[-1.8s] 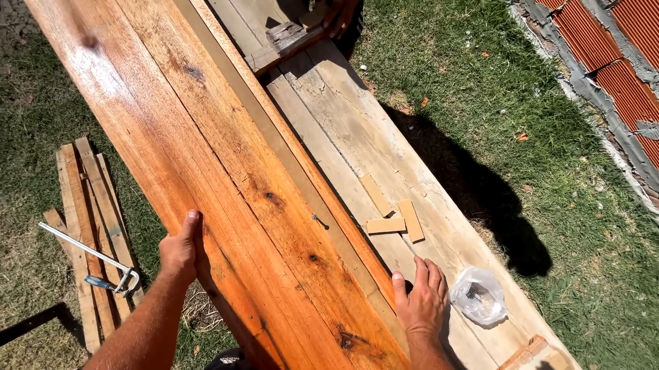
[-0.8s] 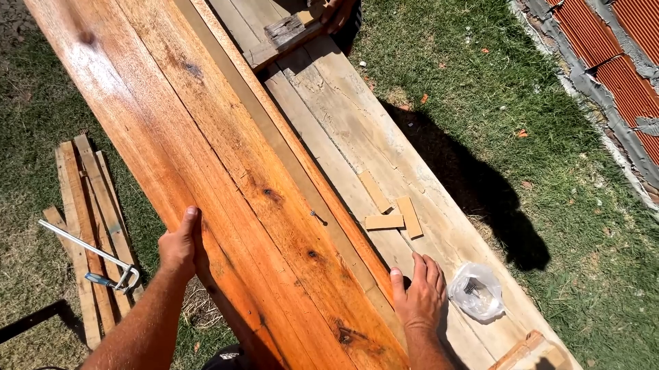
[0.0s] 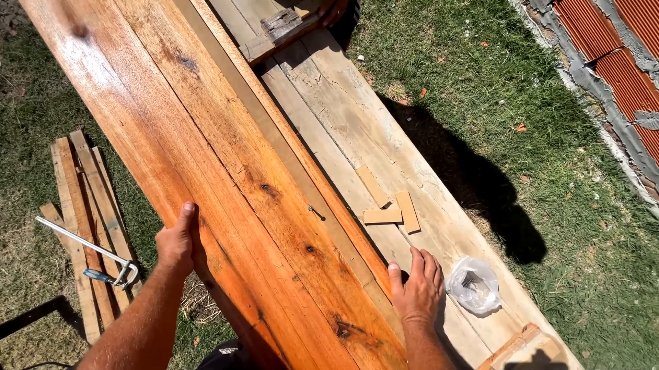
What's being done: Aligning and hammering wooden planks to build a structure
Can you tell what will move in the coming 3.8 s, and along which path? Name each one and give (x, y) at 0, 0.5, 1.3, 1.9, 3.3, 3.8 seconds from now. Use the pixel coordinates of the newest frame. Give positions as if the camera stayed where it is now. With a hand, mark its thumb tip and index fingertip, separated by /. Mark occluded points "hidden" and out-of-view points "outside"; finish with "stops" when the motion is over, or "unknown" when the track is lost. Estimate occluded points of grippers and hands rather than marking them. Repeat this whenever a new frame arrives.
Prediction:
varnished wooden plank panel: (216, 166) (217, 168) (217, 169) (217, 167) (195, 126) (229, 157)

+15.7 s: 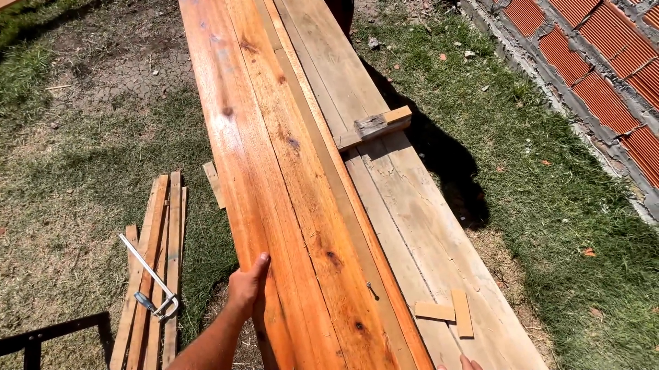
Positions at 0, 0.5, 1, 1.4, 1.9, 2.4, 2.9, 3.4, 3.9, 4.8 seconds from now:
left hand: (266, 256)/(260, 268) (265, 256)/(260, 268) (265, 256)/(260, 271) (265, 255)/(250, 271) (266, 255)/(259, 272) (266, 251)/(256, 272) (267, 251)/(260, 273) (266, 251)/(259, 271) (266, 250)/(259, 271) (266, 250)/(244, 273)

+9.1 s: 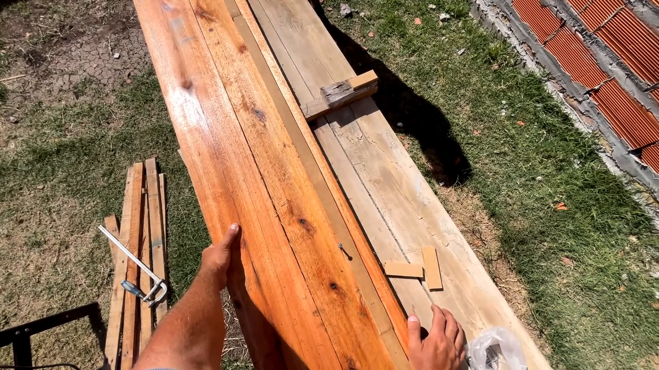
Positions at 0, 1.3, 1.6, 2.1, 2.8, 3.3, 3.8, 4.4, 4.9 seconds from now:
left hand: (238, 224)/(231, 246) (238, 224)/(224, 249) (238, 224)/(224, 248) (238, 224)/(222, 249) (238, 224)/(229, 248) (238, 225)/(221, 250) stops

